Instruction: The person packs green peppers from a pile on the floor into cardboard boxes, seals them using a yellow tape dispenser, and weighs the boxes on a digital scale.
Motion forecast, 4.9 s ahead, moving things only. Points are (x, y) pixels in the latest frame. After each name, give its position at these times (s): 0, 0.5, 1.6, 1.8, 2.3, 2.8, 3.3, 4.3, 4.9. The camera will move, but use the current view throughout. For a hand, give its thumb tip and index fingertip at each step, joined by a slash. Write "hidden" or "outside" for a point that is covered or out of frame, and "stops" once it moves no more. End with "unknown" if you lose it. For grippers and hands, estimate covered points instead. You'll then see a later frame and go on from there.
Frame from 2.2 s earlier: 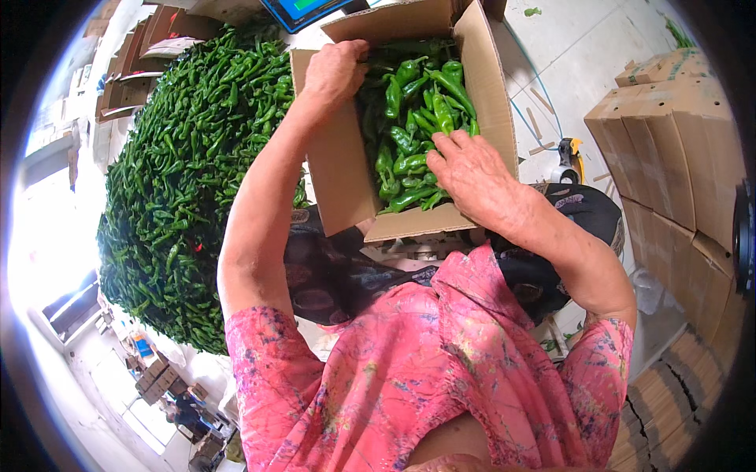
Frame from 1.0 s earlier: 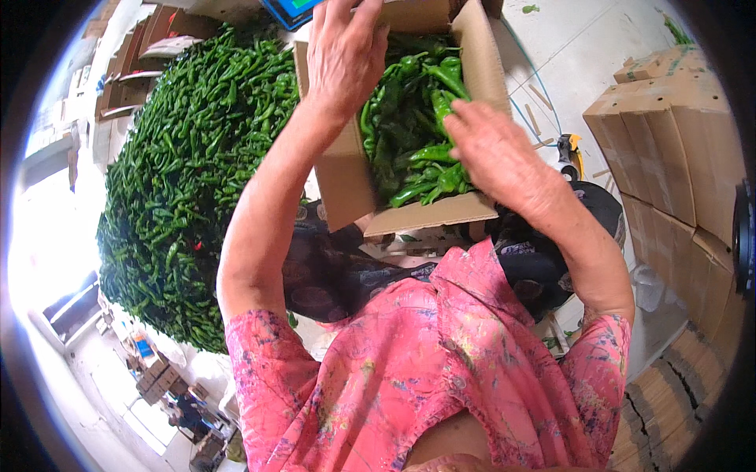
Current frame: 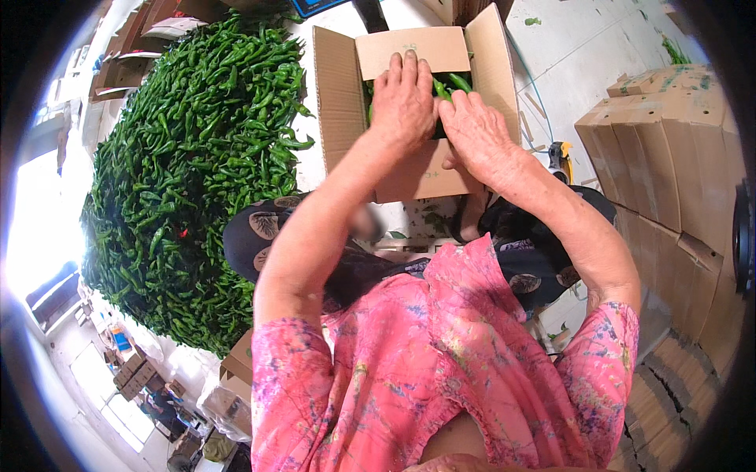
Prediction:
cardboard box of green peppers: (416, 112) (419, 112) (420, 112) (421, 113) (421, 121) (421, 129) (425, 122) (420, 112) (412, 106)
yellow tape dispenser: (560, 163) (560, 163) (560, 163) (560, 163) (560, 163) (560, 163) (560, 163) (545, 175) (634, 170)
left hand: (436, 96)/(422, 60) (448, 102)/(436, 65) (389, 45)/(355, 29) (425, 58)/(379, 30) (417, 47)/(392, 25) (422, 48)/(396, 27) (424, 49)/(410, 39) (398, 38)/(381, 22) (604, 199)/(614, 146)
right hand: (453, 154)/(447, 113) (520, 125)/(514, 111) (438, 91)/(424, 20) (440, 94)/(430, 21) (439, 102)/(436, 30) (438, 109)/(444, 34) (445, 106)/(446, 35) (542, 185)/(559, 181) (617, 197)/(644, 177)

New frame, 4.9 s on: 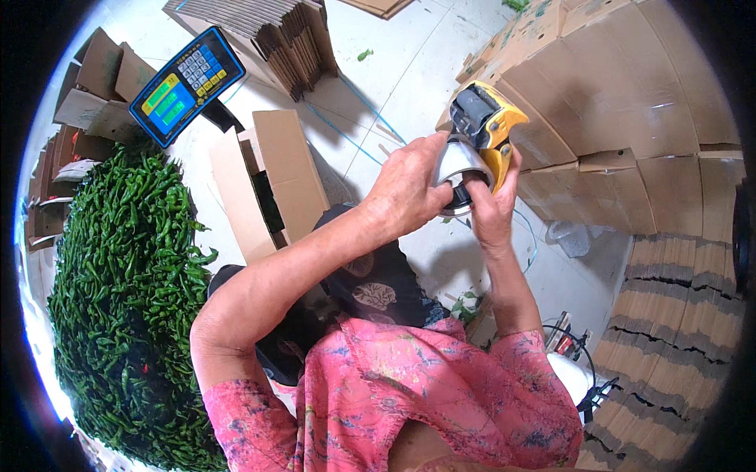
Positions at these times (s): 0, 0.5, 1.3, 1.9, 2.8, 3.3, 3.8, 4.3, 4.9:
cardboard box of green peppers: (269, 189) (269, 189) (269, 189) (269, 189) (278, 196) (255, 184) (265, 205) (266, 208) (258, 196)
yellow tape dispenser: (477, 142) (433, 152) (296, 178) (326, 176) (340, 179) (304, 204) (291, 197) (280, 193) (326, 182)
left hand: (446, 188)/(439, 135) (331, 139)/(359, 137) (159, 234)/(167, 238) (211, 221)/(216, 228) (253, 205)/(250, 205) (269, 140)/(251, 110) (264, 131)/(255, 135) stops
right hand: (465, 177)/(490, 141) (414, 195)/(427, 147) (298, 186)/(271, 156) (301, 189)/(276, 160) (302, 187)/(274, 162) (305, 191)/(279, 163) (304, 184)/(274, 163) (300, 184)/(268, 159) (339, 173)/(312, 152)

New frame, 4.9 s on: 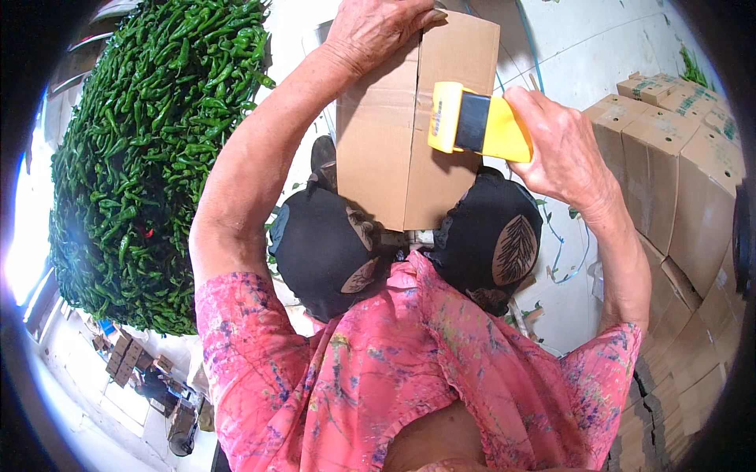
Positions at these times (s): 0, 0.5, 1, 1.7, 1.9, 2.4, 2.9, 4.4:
cardboard box of green peppers: (413, 118) (418, 114) (432, 114) (355, 89) (357, 87) (358, 85) (402, 104) (329, 83)
yellow tape dispenser: (477, 123) (508, 132) (529, 145) (306, 70) (302, 68) (479, 115) (503, 138) (475, 130)
left hand: (441, 19)/(419, 19) (419, 12)/(404, 1) (380, 68)/(395, 73) (294, 39)/(291, 27) (293, 38)/(295, 30) (289, 43)/(297, 43) (329, 49)/(356, 59) (279, 7)/(276, 19)
right hand: (519, 143)/(508, 100) (525, 145)/(526, 120) (541, 156)/(545, 131) (355, 78)/(350, 51) (353, 83)/(344, 54) (495, 135)/(497, 108) (522, 155)/(525, 127) (483, 147)/(493, 123)

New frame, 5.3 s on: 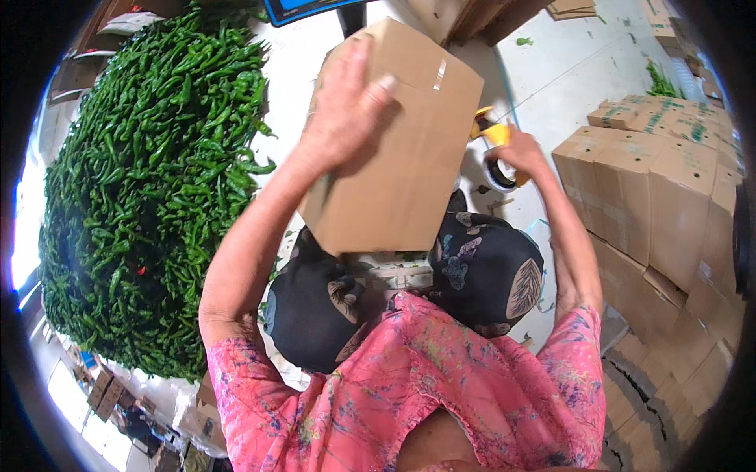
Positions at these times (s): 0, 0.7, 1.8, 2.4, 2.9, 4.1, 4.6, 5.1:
cardboard box of green peppers: (392, 142) (355, 172) (419, 143) (419, 143) (419, 143) (419, 143) (423, 144) (403, 144)
yellow tape dispenser: (496, 147) (440, 110) (539, 148) (442, 132) (410, 142) (393, 138) (405, 139) (393, 135)
left hand: (397, 85)/(370, 40) (305, 179)/(320, 183) (371, 81)/(377, 64) (377, 117)/(393, 123) (242, 129)/(249, 136) (338, 133)/(333, 128) (345, 99)/(337, 88) (327, 72)/(347, 64)
right hand: (491, 153)/(501, 135) (434, 113)/(437, 105) (517, 181)/(540, 130) (449, 168)/(459, 115) (438, 166)/(440, 125) (417, 157)/(411, 120) stops

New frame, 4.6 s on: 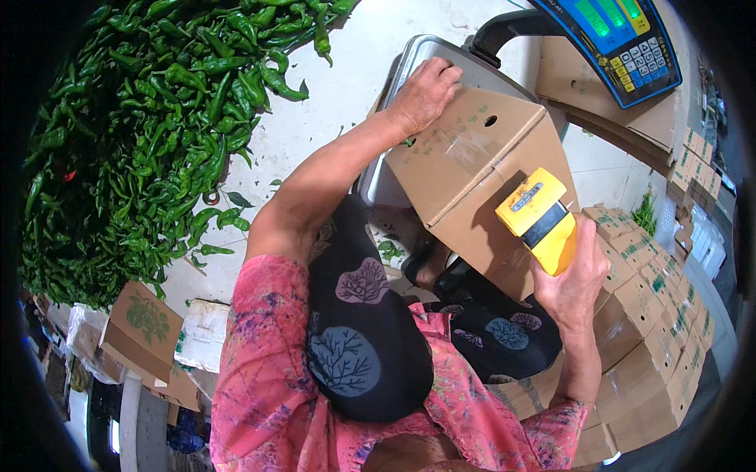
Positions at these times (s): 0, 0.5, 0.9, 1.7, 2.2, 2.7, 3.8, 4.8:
cardboard box of green peppers: (487, 179) (497, 188) (502, 197) (508, 210) (498, 196) (483, 183) (482, 175) (467, 159)
yellow tape dispenser: (539, 221) (538, 214) (536, 223) (536, 264) (512, 239) (501, 226) (585, 271) (564, 246)
left hand: (460, 90)/(461, 71) (543, 106)/(528, 89) (546, 120)/(538, 86) (540, 112)/(526, 78) (535, 98)/(515, 64) (527, 84)/(504, 48) (420, 110)/(432, 110) (351, 124)/(373, 115)
right hand: (538, 248)/(568, 217) (538, 244)/(571, 220) (548, 255)/(577, 231) (533, 269)/(552, 262) (509, 242)/(530, 238) (500, 241)/(514, 230) (593, 279)/(585, 236) (572, 255)/(562, 237)

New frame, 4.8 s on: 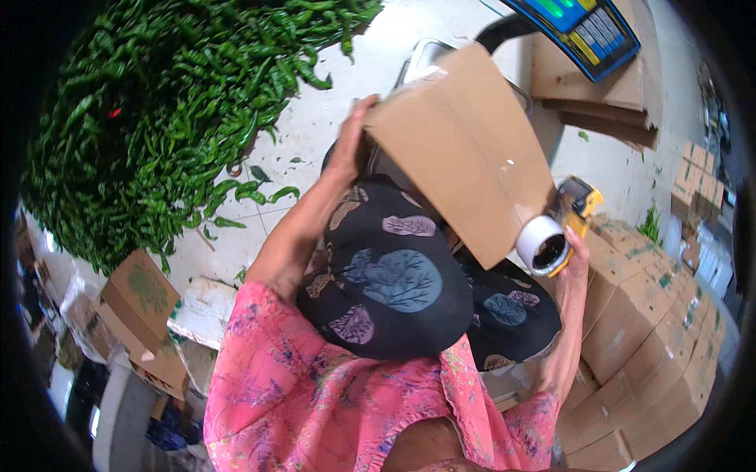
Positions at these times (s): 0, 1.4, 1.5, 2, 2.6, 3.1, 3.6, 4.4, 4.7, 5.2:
cardboard box of green peppers: (467, 151) (502, 113) (497, 138) (506, 177) (507, 184) (507, 184) (507, 184) (508, 193) (507, 192) (539, 196)
yellow tape dispenser: (560, 224) (603, 232) (594, 255) (583, 279) (607, 260) (593, 242) (564, 213) (569, 224) (567, 219) (560, 207)
left hand: (365, 103)/(384, 104) (474, 66)/(478, 85) (495, 87)/(495, 94) (540, 186)/(552, 126) (620, 236)/(604, 240) (524, 95)/(513, 102) (433, 82)/(428, 97) (474, 110)/(464, 105) (482, 106)/(477, 106) (581, 128)/(570, 95)
right hand: (569, 231)/(558, 217) (611, 238)/(598, 209) (604, 259)/(592, 228) (582, 289)/(579, 265) (582, 274)/(619, 263) (577, 271)/(617, 251) (563, 247)/(599, 224) (566, 255)/(596, 221) (566, 252)/(597, 218) (567, 246)/(597, 225)

